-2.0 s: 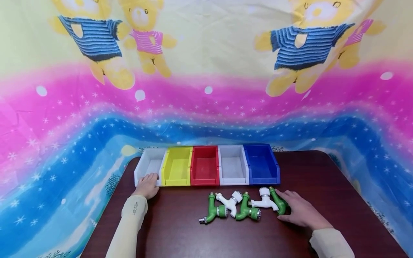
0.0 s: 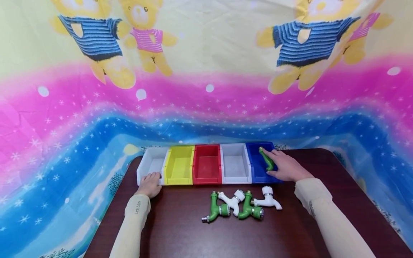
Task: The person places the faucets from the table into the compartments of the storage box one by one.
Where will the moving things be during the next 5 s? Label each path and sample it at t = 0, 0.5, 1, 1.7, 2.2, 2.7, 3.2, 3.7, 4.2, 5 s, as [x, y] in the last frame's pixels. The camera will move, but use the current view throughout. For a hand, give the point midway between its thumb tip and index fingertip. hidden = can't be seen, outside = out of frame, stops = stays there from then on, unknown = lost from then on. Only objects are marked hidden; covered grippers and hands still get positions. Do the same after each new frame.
green faucet: [268, 161] [262, 159] [261, 161] [262, 163] [259, 163] stops
right hand: [267, 161] [261, 159] [261, 161] [259, 165] [260, 170] stops

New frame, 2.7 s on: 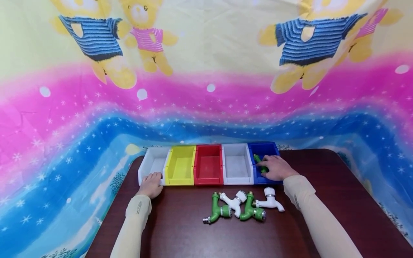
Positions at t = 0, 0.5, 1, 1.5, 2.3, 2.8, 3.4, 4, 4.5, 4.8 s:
right hand: [262, 171] [261, 171] [261, 170] [262, 172] [261, 172] [262, 172] [262, 170] [266, 176] [267, 191] [268, 195]

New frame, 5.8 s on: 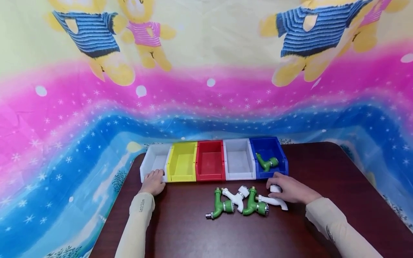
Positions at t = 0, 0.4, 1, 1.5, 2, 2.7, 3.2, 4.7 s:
white faucet: [274, 199] [274, 200] [274, 197] [267, 189] [256, 175] [246, 163] [242, 159] [237, 163]
right hand: [271, 194] [273, 197] [272, 193] [268, 185] [259, 172] [248, 160] [245, 159] [240, 163]

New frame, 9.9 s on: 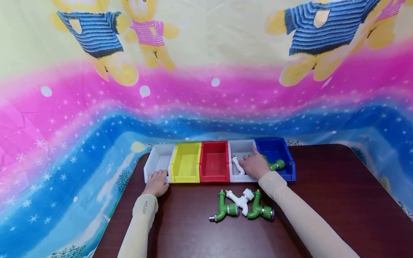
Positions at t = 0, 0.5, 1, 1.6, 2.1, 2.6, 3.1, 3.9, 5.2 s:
green faucet with chrome cap: [259, 209] [259, 209] [259, 209] [259, 209] [259, 209] [257, 210] [256, 209] [251, 192] [221, 165]
right hand: [250, 165] [247, 166] [246, 165] [243, 167] [254, 193] [256, 211] [259, 212] [253, 193] [224, 164]

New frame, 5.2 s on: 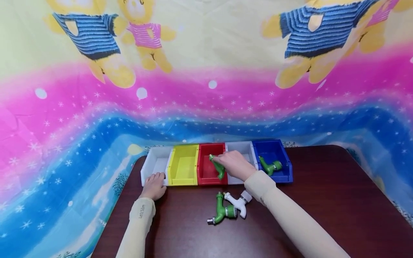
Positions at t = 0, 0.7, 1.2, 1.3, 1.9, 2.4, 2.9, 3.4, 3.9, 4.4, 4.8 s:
green faucet with chrome cap: [219, 167] [213, 164] [209, 165] [209, 165] [209, 166] [210, 167] stops
right hand: [222, 165] [217, 162] [215, 164] [214, 165] stops

